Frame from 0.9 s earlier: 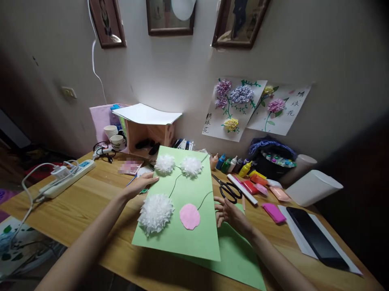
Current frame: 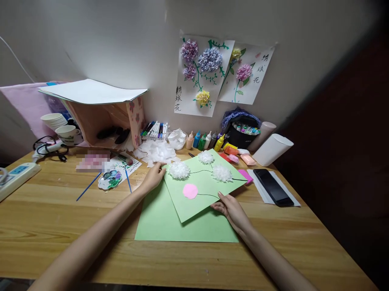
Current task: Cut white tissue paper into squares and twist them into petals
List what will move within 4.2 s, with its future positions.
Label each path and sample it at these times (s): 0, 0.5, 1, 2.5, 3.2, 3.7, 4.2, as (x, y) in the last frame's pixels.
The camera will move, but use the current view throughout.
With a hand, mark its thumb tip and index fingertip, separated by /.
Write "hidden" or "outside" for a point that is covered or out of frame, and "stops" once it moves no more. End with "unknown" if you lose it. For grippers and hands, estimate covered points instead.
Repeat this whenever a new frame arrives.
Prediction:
green card with white tissue flowers: (199, 183) (192, 185) (193, 187) (171, 184) (170, 181) (169, 176) (191, 180)
left hand: (167, 169)/(168, 166) (160, 170)/(164, 166) (160, 172)/(163, 169) (142, 166)/(141, 162) (141, 164)/(139, 161) (139, 162)/(136, 158) (155, 166)/(155, 162)
right hand: (216, 192)/(223, 200) (205, 201)/(213, 223) (178, 160)/(179, 161) (219, 170)/(220, 173) (234, 168)/(231, 169) (238, 166)/(233, 167) (241, 174)/(241, 175)

